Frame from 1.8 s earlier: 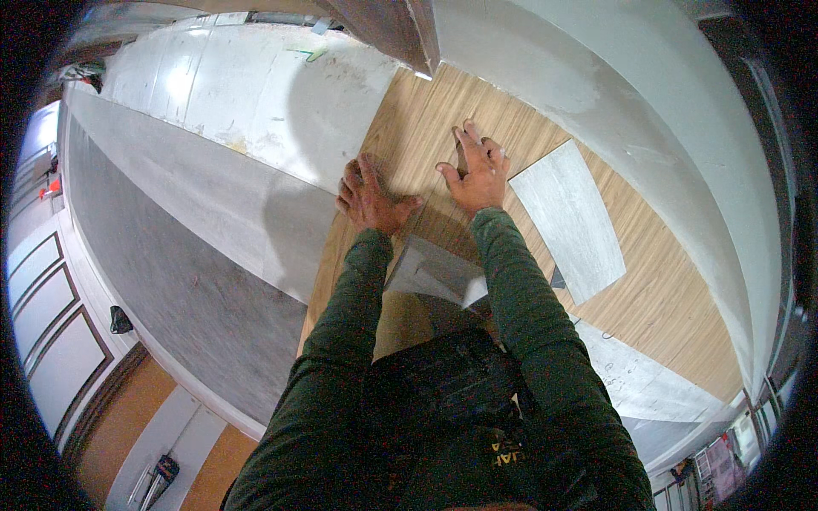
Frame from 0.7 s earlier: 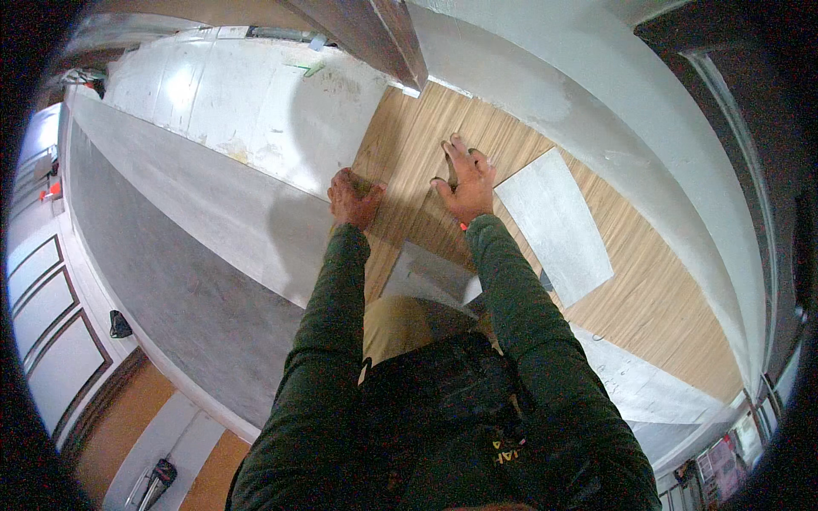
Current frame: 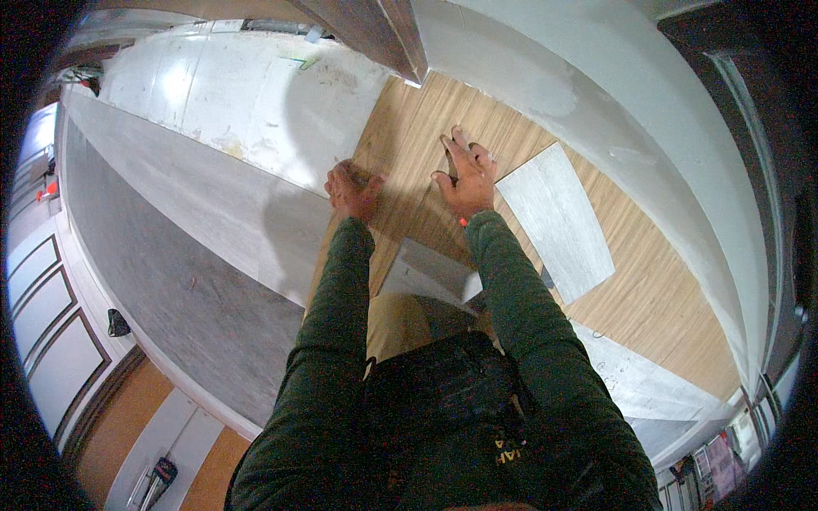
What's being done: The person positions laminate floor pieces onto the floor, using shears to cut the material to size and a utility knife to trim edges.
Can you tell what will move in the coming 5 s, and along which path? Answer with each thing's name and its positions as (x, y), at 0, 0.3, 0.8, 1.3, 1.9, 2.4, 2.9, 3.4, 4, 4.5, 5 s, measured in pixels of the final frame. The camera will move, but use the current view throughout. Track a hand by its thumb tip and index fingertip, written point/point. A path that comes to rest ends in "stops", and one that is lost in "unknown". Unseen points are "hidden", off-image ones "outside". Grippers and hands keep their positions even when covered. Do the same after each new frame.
notched wood-grain floor plank: (377, 189) (379, 190) (376, 192) (374, 190) (380, 189) (379, 194) (379, 192) (379, 192) (370, 216) (340, 211) (369, 216)
black and red utility knife: (463, 222) (463, 222) (463, 222) (463, 222) (463, 222) (463, 222) (480, 238) (501, 242) (515, 245) (499, 267) (499, 267)
red-handled shears: hidden hidden hidden hidden hidden (564, 343) (564, 343) (564, 343) (552, 339) (543, 336) (546, 344)
left hand: (382, 181)/(351, 163) (382, 181)/(351, 162) (384, 178)/(353, 160) (382, 180)/(352, 160) (385, 178)/(354, 159) (385, 180)/(353, 160) (383, 177)/(352, 161) (373, 165)/(349, 161) (341, 179)/(338, 185) (331, 171)/(330, 177) (356, 162)/(351, 174)
right hand: (436, 177)/(446, 139) (436, 177)/(446, 141) (436, 175)/(447, 140) (435, 174)/(445, 141) (441, 173)/(451, 140) (473, 264)/(494, 224) (479, 256)/(492, 226) (490, 252)/(505, 231) (500, 255)/(509, 231) (552, 328)/(576, 321) (539, 345)/(564, 337)

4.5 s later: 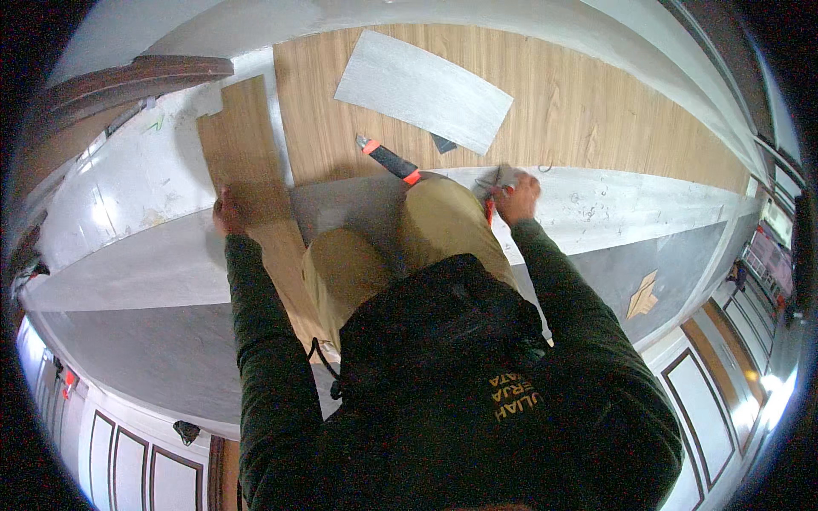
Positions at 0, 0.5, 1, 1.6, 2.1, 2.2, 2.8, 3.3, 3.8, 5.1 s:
notched wood-grain floor plank: (259, 204) (284, 193) (282, 172) (275, 173) (277, 184) (274, 187) (280, 197) (282, 187) (275, 174) (276, 171)
red-handled shears: (492, 201) (507, 208) (518, 202) (505, 156) (446, 171) (447, 168) (434, 168) (427, 174) (428, 173) (433, 168)
left hand: (231, 180)/(238, 185) (246, 160)/(252, 171) (250, 145)/(254, 158) (241, 147)/(245, 162) (243, 145)/(244, 160) (242, 145)/(245, 160) (245, 137)/(245, 154) (247, 137)/(247, 155) (245, 145)/(244, 162) (239, 148)/(243, 163)
right hand: (498, 189)/(518, 170) (500, 212)/(521, 192) (514, 211)/(524, 194) (516, 161)/(494, 147) (474, 172)/(434, 171) (474, 168)/(435, 169) (462, 167)/(426, 172) (450, 166)/(416, 171) (455, 169)/(418, 173) (454, 161)/(425, 170)

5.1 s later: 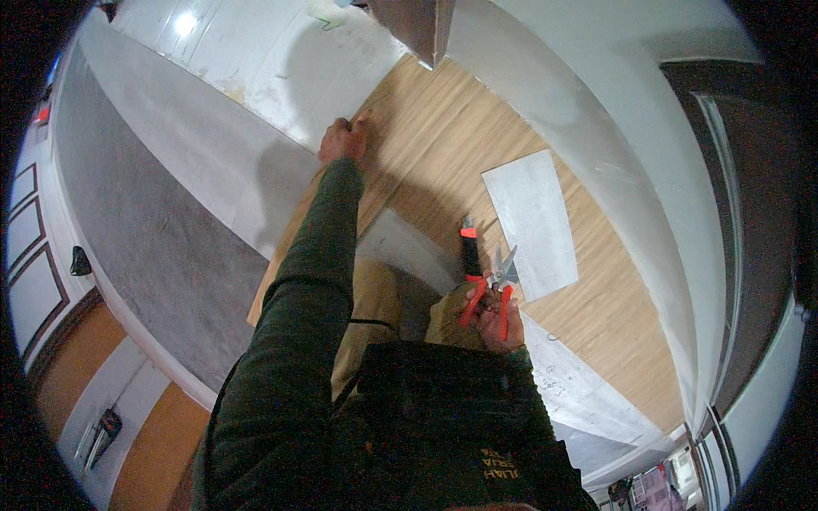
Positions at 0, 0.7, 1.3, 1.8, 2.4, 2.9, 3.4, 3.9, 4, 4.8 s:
notched wood-grain floor plank: (367, 166) (315, 219) (309, 460) (326, 456) (328, 465) (330, 468) (330, 479) (333, 472) (335, 467) (333, 475)
red-handled shears: (496, 285) (514, 225) outside (509, 493) (490, 506) (487, 508) (506, 493) (503, 489) stops
left hand: (360, 119)/(347, 131) (245, 204)/(261, 206) (292, 474)/(240, 418) (324, 487)/(313, 444) (323, 498)/(314, 449) (319, 496)/(309, 450) outside/(315, 463) (315, 497)/(311, 452) (315, 486)/(307, 446) (318, 490)/(307, 457)
right hand: (516, 294)/(484, 278) (467, 259)/(492, 189) (436, 505)/(467, 496) (478, 495)/(511, 481) (462, 508)/(495, 493) (461, 510)/(492, 497) (481, 497)/(499, 479) (485, 497)/(506, 480) (481, 499)/(502, 481) (485, 492)/(502, 478)

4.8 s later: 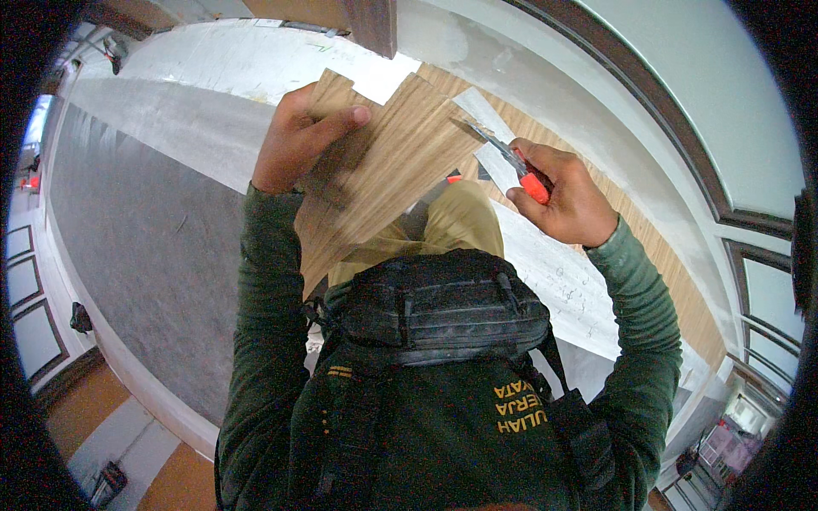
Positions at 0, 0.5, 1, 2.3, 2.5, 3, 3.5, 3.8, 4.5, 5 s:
notched wood-grain floor plank: (371, 172) (375, 173) (376, 171) (386, 180) (386, 178) (394, 182) (402, 184) (406, 187) (411, 186) (420, 193)
red-handled shears: (518, 165) (518, 163) (515, 163) (519, 169) (519, 168) (518, 171) (519, 176) (516, 183) (520, 180) (525, 187)
left hand: (365, 113)/(356, 111) (373, 118)/(359, 116) (377, 116)/(358, 118) (387, 124)/(369, 124) (385, 124)/(368, 124) (397, 132)/(381, 122) (404, 136)/(389, 124) (409, 145)/(395, 120) (417, 143)/(401, 123) (432, 154)/(416, 123)
right hand: (518, 195)/(512, 150) (519, 189)/(513, 144) (512, 191)/(512, 148) (513, 195)/(517, 162) (515, 195)/(514, 155) (509, 198)/(514, 152) (514, 199)/(516, 161) (510, 207)/(514, 169) (512, 200)/(518, 169) (529, 203)/(520, 164)

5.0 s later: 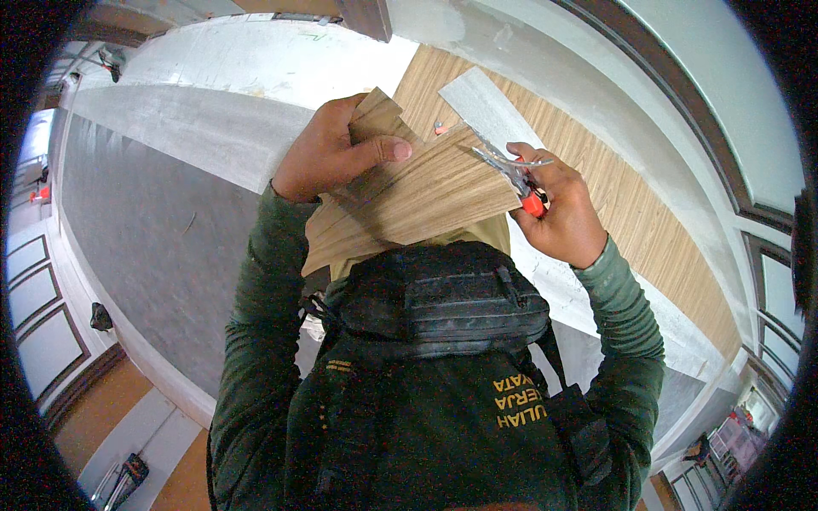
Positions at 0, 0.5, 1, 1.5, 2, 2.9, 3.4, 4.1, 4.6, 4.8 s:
notched wood-grain floor plank: (401, 194) (409, 193) (415, 196) (418, 197) (427, 199) (444, 205) (456, 209) (391, 125) (361, 120) (348, 125)
red-handled shears: (519, 181) (524, 180) (526, 179) (526, 180) (531, 181) (548, 186) (554, 195) (538, 212) (536, 194) (536, 194)
left hand: (409, 153)/(396, 118) (419, 151)/(397, 117) (429, 153)/(411, 116) (430, 157)/(409, 122) (443, 158)/(425, 124) (482, 163)/(459, 132) (500, 173)/(479, 144) (413, 72)/(401, 77) (374, 68)/(361, 79) (359, 71)/(347, 80)
right hand: (524, 198)/(512, 156) (516, 202)/(518, 162) (526, 198)/(520, 169) (521, 204)/(517, 165) (516, 199)/(516, 166) (526, 206)/(532, 177) (532, 211)/(538, 187) (523, 225)/(548, 215) (477, 170)/(483, 156) (402, 140)/(404, 130)

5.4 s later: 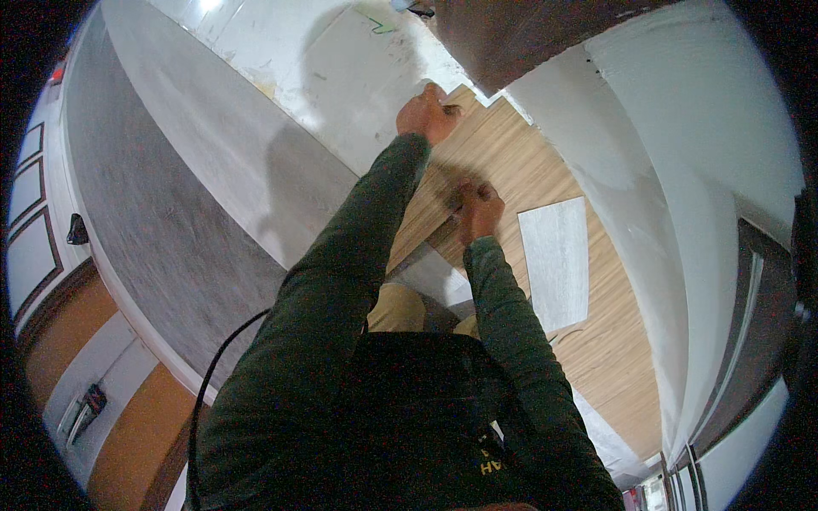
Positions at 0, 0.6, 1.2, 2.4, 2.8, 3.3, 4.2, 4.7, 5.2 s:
notched wood-grain floor plank: (415, 198) (396, 202) (392, 196) (394, 189) (398, 189) (388, 192) (385, 195) (388, 195) (391, 189)
left hand: (461, 110)/(436, 95) (399, 175)/(387, 147) (391, 174)/(380, 144) (386, 172)/(374, 146) (393, 172)/(385, 144) (379, 170)/(369, 144) (360, 160)/(370, 143) (373, 158)/(365, 140) (466, 164)/(466, 135)
right hand: (466, 183)/(467, 192) (459, 168)/(464, 177) (453, 170)/(465, 185) (474, 163)/(505, 146) (473, 171)/(504, 148) (469, 161)/(499, 144) (470, 159)/(494, 143) (483, 157)/(503, 143) (482, 159)/(500, 141)

